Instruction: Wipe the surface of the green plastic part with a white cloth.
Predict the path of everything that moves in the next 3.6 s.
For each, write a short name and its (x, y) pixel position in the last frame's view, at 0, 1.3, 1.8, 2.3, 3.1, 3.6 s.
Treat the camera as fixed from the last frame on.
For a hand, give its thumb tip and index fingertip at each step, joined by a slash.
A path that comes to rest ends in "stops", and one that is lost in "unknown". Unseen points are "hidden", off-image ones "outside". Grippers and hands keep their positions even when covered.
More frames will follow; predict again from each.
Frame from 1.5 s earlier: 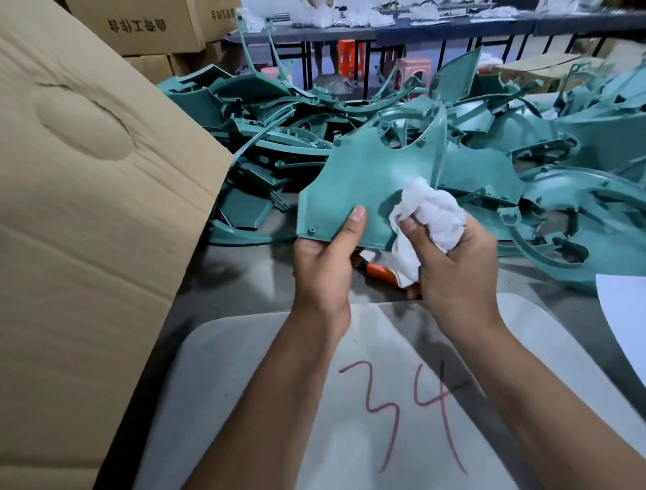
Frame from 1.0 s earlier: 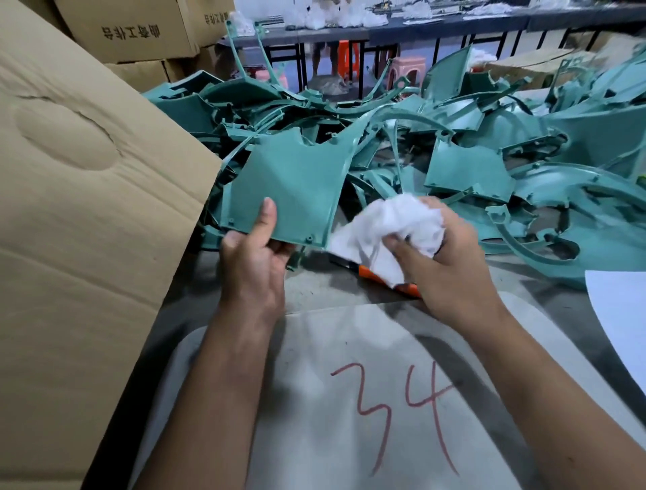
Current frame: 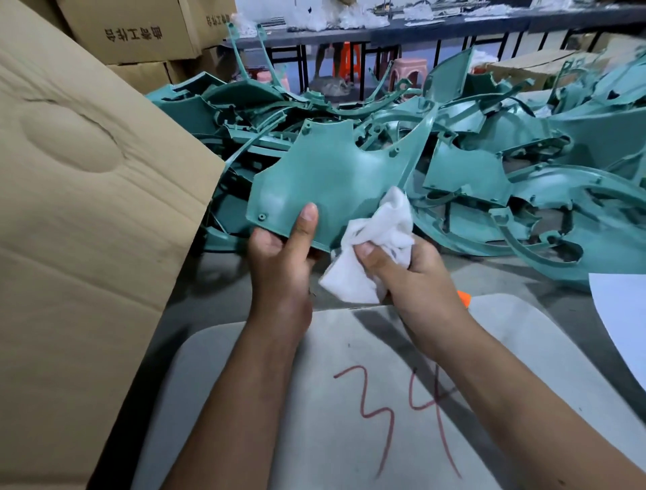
green plastic part: (328, 182) (313, 229) (297, 239) (313, 289) (282, 301) (201, 278)
white cloth: (373, 248) (460, 212) (408, 229) (370, 262) (342, 364) (402, 320)
left hand: (312, 211)/(302, 195) (280, 240)/(291, 215) (211, 197)/(253, 213) (280, 201)/(308, 229) (257, 207)/(271, 247) (262, 228)/(263, 243)
right hand: (358, 247)/(351, 244) (439, 213)/(434, 209) (400, 216)/(387, 223) (353, 250)/(349, 268) (325, 398)/(319, 385) (391, 342)/(380, 322)

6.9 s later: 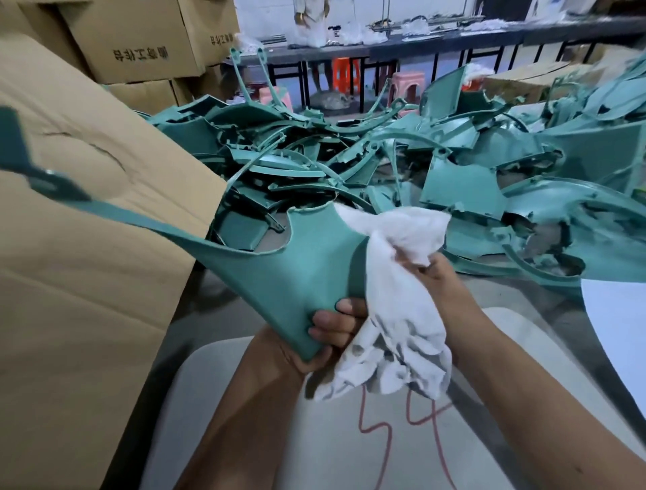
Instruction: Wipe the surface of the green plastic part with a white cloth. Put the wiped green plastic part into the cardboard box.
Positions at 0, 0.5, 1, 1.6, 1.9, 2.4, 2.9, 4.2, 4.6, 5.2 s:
green plastic part: hidden hidden (301, 250) (365, 245) (377, 242) (370, 173) outside hidden hidden hidden
white cloth: hidden (376, 345) (382, 375) (391, 387) stops
green plastic part: (384, 200) (384, 200) (384, 200) hidden hidden hidden hidden (387, 201) (403, 135) (356, 185)

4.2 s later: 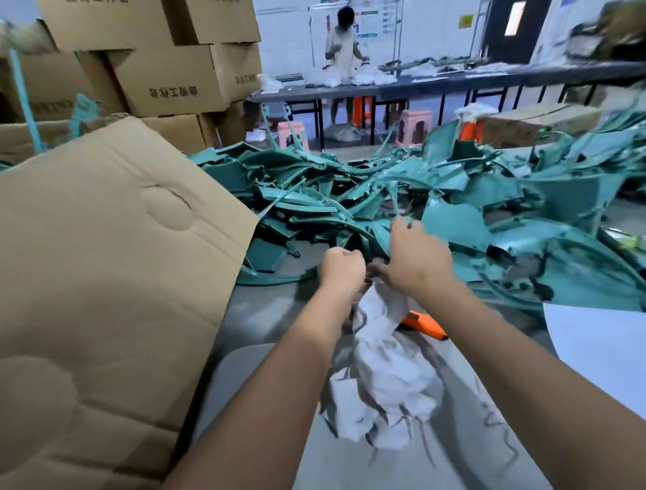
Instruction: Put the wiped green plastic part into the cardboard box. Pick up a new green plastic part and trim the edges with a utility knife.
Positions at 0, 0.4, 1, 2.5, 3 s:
orange utility knife: (420, 322) (420, 322) hidden (383, 279) (391, 273)
green plastic part: (386, 234) (390, 195) (361, 222) (330, 294) (325, 286)
left hand: (356, 260)/(361, 267) (336, 230)/(376, 266) (352, 229)/(352, 222) (307, 259)/(327, 274) (313, 259)/(327, 290)
right hand: (378, 259)/(399, 241) (420, 194)/(414, 190) (401, 264)/(401, 286) (380, 281)/(385, 294) (388, 273)/(399, 292)

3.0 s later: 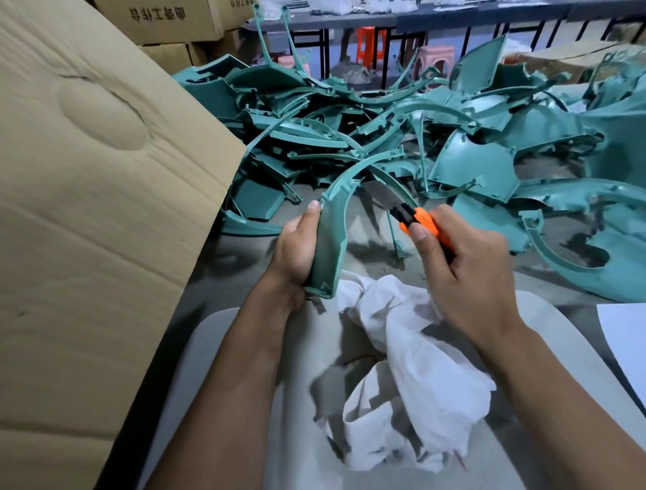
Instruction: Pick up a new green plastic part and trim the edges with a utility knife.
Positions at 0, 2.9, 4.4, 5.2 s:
orange utility knife: (419, 222) (383, 238) (405, 238) (404, 249)
green plastic part: (331, 237) (338, 250) (349, 268) (335, 273)
left hand: (316, 203)/(333, 242) (314, 214)/(340, 246) (309, 189)/(314, 228) (314, 190)/(311, 237)
right hand: (417, 222)/(428, 247) (381, 238)/(395, 271) (406, 234)/(416, 266) (400, 239)/(415, 275)

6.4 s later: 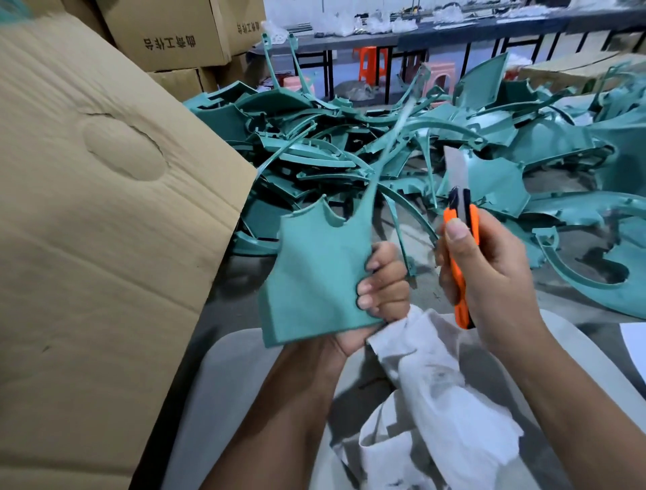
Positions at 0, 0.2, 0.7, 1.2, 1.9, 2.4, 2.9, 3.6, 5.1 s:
orange utility knife: (461, 232) (471, 232) (489, 224) (433, 239) (427, 250) (438, 246) (440, 245) (475, 237) (467, 251)
green plastic part: (323, 273) (345, 274) (397, 276) (374, 260) (380, 266) (381, 260) (385, 244) (328, 299) (312, 314)
right hand: (453, 223)/(445, 245) (439, 221)/(439, 231) (461, 211)/(462, 240) (426, 239)/(443, 260) (412, 251)/(430, 260) (429, 245)/(448, 260) (426, 244)/(441, 266) (466, 234)/(484, 256) (460, 246)/(468, 249)

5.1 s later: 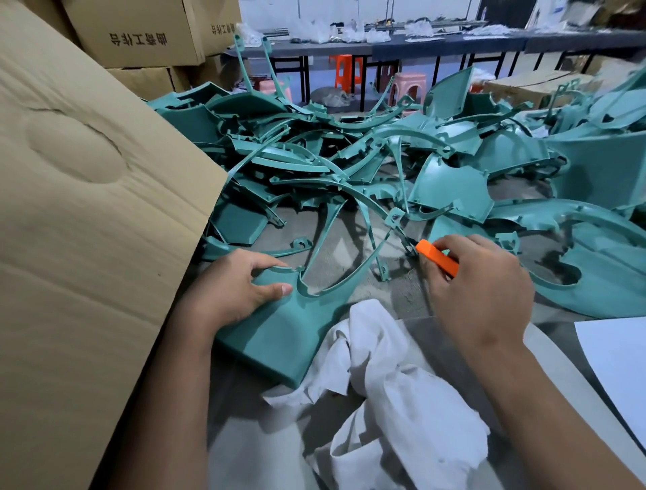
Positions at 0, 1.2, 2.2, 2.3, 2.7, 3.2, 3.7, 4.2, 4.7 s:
orange utility knife: (436, 257) (414, 274) (398, 283) (438, 247) (514, 231) (470, 244) (445, 241) (434, 244) (448, 235)
green plastic part: (285, 321) (287, 320) (288, 299) (286, 272) (328, 274) (325, 314) (254, 303) (260, 303) (274, 301)
left hand: (292, 287)/(289, 264) (293, 286)/(283, 260) (286, 261)/(280, 245) (281, 241)/(277, 225) (336, 271)/(347, 243) (355, 260)/(359, 281) (273, 244)/(268, 277) (280, 245)/(274, 280) (288, 239)/(287, 278)
right hand: (429, 252)/(437, 254) (420, 283)/(393, 257) (386, 295)/(375, 292) (407, 253)/(408, 247) (472, 205)/(465, 211) (450, 220)/(438, 227) (430, 237)/(434, 256) (420, 242)/(426, 251) (435, 229)/(432, 247)

